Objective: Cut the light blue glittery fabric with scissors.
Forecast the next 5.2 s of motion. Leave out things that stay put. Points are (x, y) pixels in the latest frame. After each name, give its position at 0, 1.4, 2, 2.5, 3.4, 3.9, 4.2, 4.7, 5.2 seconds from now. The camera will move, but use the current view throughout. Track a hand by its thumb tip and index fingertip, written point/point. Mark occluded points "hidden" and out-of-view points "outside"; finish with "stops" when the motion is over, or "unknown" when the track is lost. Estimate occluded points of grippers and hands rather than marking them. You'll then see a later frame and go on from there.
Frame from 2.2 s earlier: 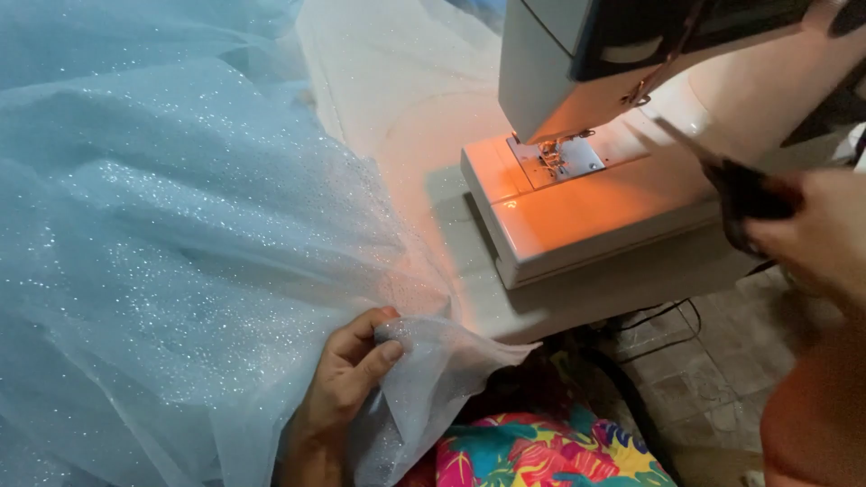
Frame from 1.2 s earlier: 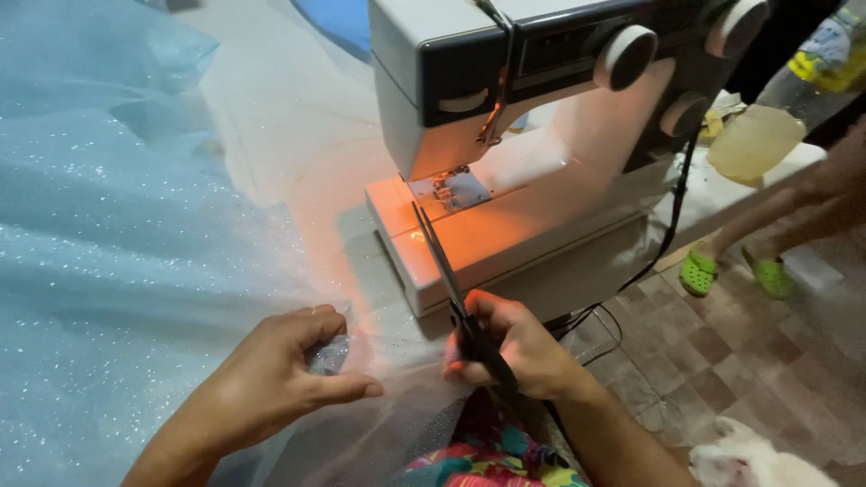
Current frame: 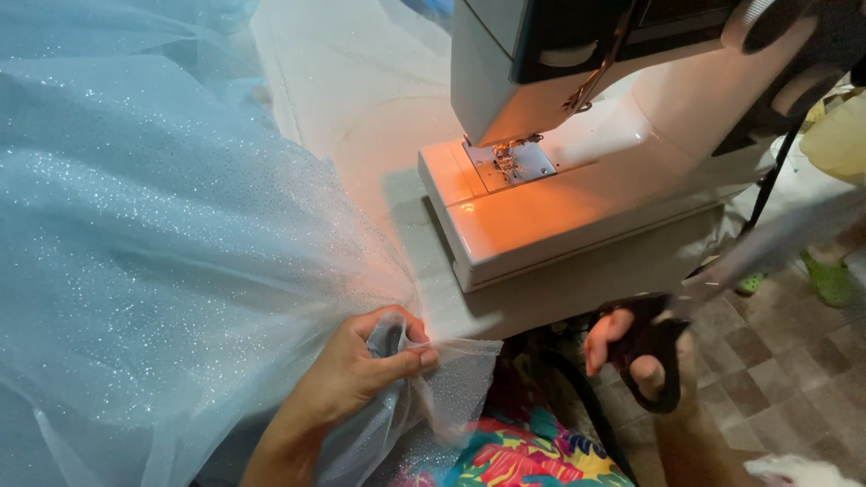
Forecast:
black-handled scissors: (683, 306) (550, 376) (548, 372) (547, 371) (546, 369) (537, 368) (532, 366) (535, 371) (524, 370)
light blue glittery fabric: (183, 257) (202, 268) (204, 268) (204, 268) (204, 267) (202, 270) (195, 274) stops
left hand: (436, 353)/(420, 350) (435, 350)/(421, 351) (433, 345)/(418, 345) (432, 343)/(419, 343) (433, 344)/(416, 345) (435, 348)/(420, 347) (434, 349)/(421, 345) (422, 337)/(430, 338) (417, 328)/(429, 330)
right hand: (642, 364)/(618, 329) (591, 443)/(587, 404) (589, 438)/(589, 396) (582, 437)/(591, 396) (575, 429)/(605, 392) (564, 434)/(587, 392) (555, 429)/(577, 400) (557, 434)/(573, 400) (541, 431)/(533, 396)

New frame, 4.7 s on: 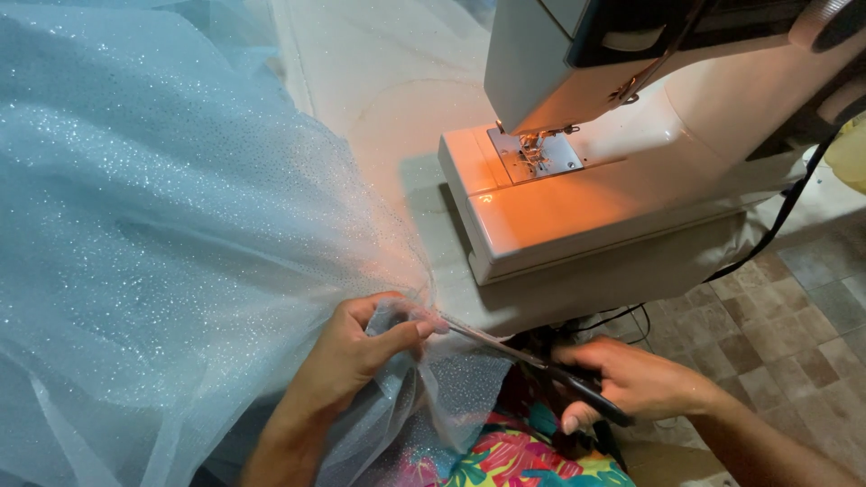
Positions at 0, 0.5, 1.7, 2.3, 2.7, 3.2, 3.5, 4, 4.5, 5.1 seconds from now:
black-handled scissors: (541, 365) (531, 364) (530, 363) (523, 354) (520, 354) (534, 362) (561, 384) (550, 380) (519, 369) (505, 362)
light blue glittery fabric: (198, 250) (194, 252) (195, 251) (190, 256) (189, 254) (184, 251) (181, 247) (176, 245) (166, 248) (164, 251)
left hand: (432, 325)/(438, 327) (427, 316)/(439, 319) (429, 319)/(420, 333) (431, 325)/(415, 334) (433, 330)/(440, 324) (440, 360)/(452, 326) (428, 369)/(423, 343) (432, 329)/(402, 309) (419, 309)/(417, 318) (420, 314)/(421, 319)
right hand: (562, 429)/(579, 396) (548, 426)/(538, 390) (542, 416)/(569, 398) (530, 409)/(556, 382) (522, 410)/(539, 381) (545, 420)/(581, 391) (568, 448)/(603, 418) (557, 438)/(591, 417) (517, 439)/(549, 411) (502, 427)/(535, 401)

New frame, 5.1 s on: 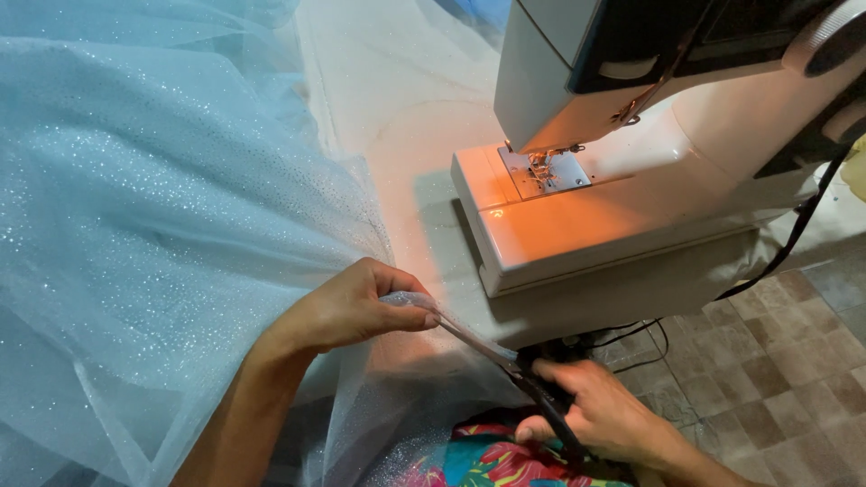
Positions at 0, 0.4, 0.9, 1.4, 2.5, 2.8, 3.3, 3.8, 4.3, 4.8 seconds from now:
black-handled scissors: (517, 371) (516, 370) (511, 367) (523, 381) (568, 392) (562, 382) (560, 381) (550, 376) stops
light blue glittery fabric: (200, 254) (200, 255) (200, 255) (200, 255) (207, 236) (199, 230) (205, 243) stops
left hand: (434, 319)/(436, 325) (435, 324)/(442, 327) (442, 331)/(444, 337) (441, 360)/(421, 328) (463, 319)/(482, 287) (413, 282)/(398, 267) (468, 297)/(451, 288) (468, 305)/(465, 300) (466, 309)/(463, 304) (472, 315)/(468, 311)
right hand: (514, 436)/(547, 411) (515, 429)/(551, 408) (509, 427)/(545, 405) (524, 437)/(559, 412) (561, 445)/(592, 431) (557, 436)/(587, 426) (561, 436)/(579, 429) (556, 440)/(569, 416) (554, 433)/(579, 418) (551, 437)/(574, 412)

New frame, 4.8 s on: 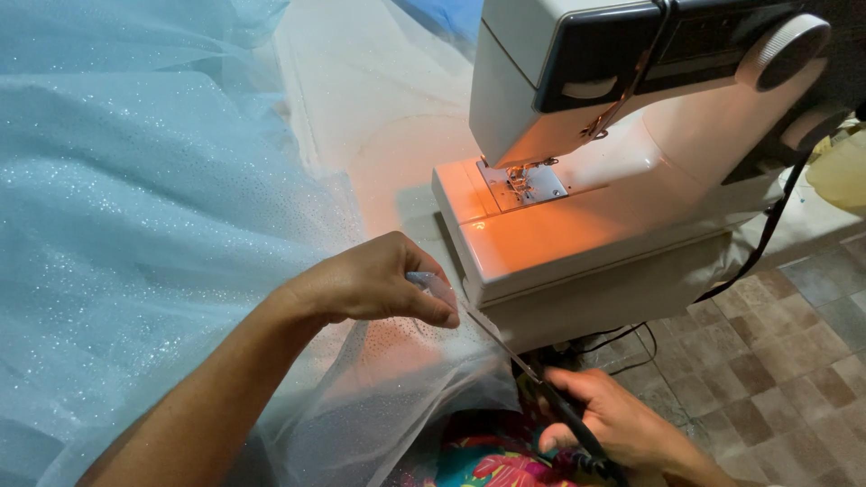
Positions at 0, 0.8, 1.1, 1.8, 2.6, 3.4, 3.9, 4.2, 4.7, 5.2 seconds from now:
black-handled scissors: (534, 379) (526, 368) (525, 368) (528, 374) (549, 378) (533, 360) (532, 363) (528, 354) (521, 347) (520, 345)
light blue glittery fabric: (187, 264) (187, 267) (188, 267) (184, 263) (248, 270) (175, 242) (173, 243) (167, 244) stops
left hand: (456, 323)/(452, 319) (462, 331)/(460, 327) (465, 333)/(459, 330) (455, 308)/(439, 308) (421, 215)/(409, 229) (433, 271)/(414, 267) (433, 280)/(417, 275) (442, 276)/(443, 273) (433, 278)/(442, 272) (435, 278)/(447, 274)
right hand: (539, 441)/(562, 415) (522, 430)/(554, 402) (522, 422)/(550, 405) (525, 427)/(557, 411) (536, 425)/(573, 420) (523, 418)/(551, 405) (521, 418)/(544, 406) (518, 410)/(550, 395) (508, 407)/(538, 391) (507, 403)/(534, 388)

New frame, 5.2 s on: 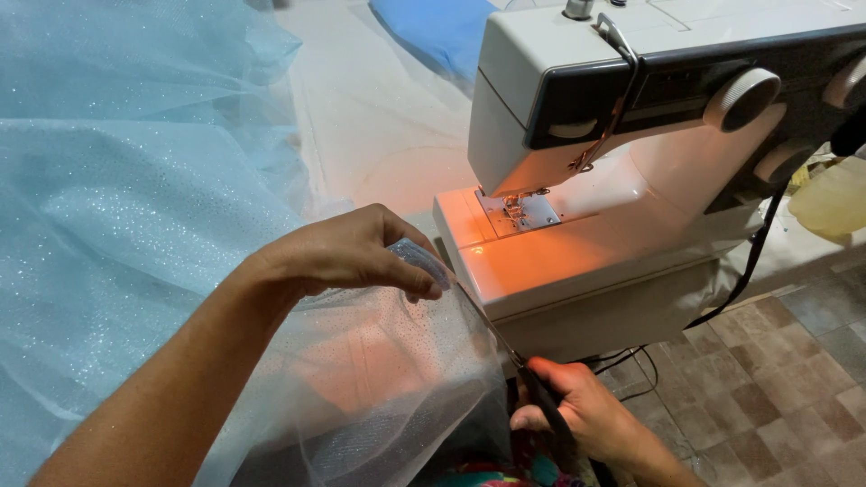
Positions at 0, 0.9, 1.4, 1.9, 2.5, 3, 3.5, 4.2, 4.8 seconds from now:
black-handled scissors: (518, 361) (513, 355) (514, 354) (541, 384) (551, 381) (525, 365) (525, 364) (519, 353) (519, 353)
light blue glittery fabric: (189, 260) (190, 263) (190, 262) (150, 215) (168, 199) (160, 230) stops
left hand: (437, 292)/(448, 289) (441, 300)/(448, 300) (447, 304)/(457, 301) (430, 267)/(447, 267) (462, 197)/(438, 217) (453, 258)/(426, 242) (450, 260)/(428, 243) (451, 267)/(437, 251) (453, 264)/(456, 258)
right hand: (506, 418)/(532, 405) (502, 415)/(530, 400) (503, 412)/(536, 398) (537, 441)/(556, 422) (542, 429)/(569, 429) (508, 421)/(528, 409) (511, 419)/(533, 410) (502, 415)/(519, 394) (507, 408)/(528, 398)

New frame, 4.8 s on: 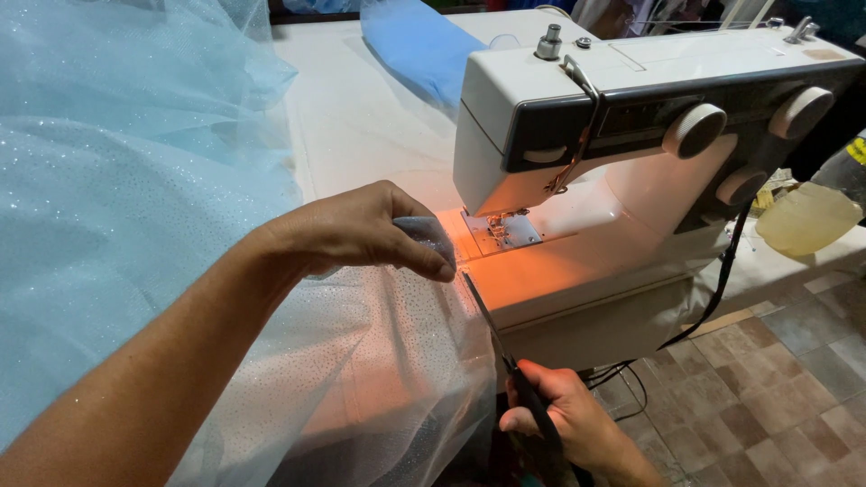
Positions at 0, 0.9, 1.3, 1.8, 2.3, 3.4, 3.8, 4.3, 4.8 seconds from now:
black-handled scissors: (510, 364) (502, 342) (501, 341) (517, 371) (528, 360) (505, 342) (504, 347) stops
light blue glittery fabric: (183, 241) (181, 243) (180, 244) (237, 273) (264, 288) (168, 234) stops
left hand: (447, 275)/(451, 270) (450, 281)/(448, 277) (447, 282)/(450, 278) (403, 240)/(375, 226) (457, 166)/(441, 200) (457, 241)/(449, 211) (452, 236)/(444, 210) stops
right hand: (499, 418)/(519, 409) (485, 401)/(513, 392) (487, 395)/(508, 389) (506, 427)/(530, 416) (518, 411)/(533, 407) (484, 398)/(505, 386) (486, 407)/(508, 394) stops

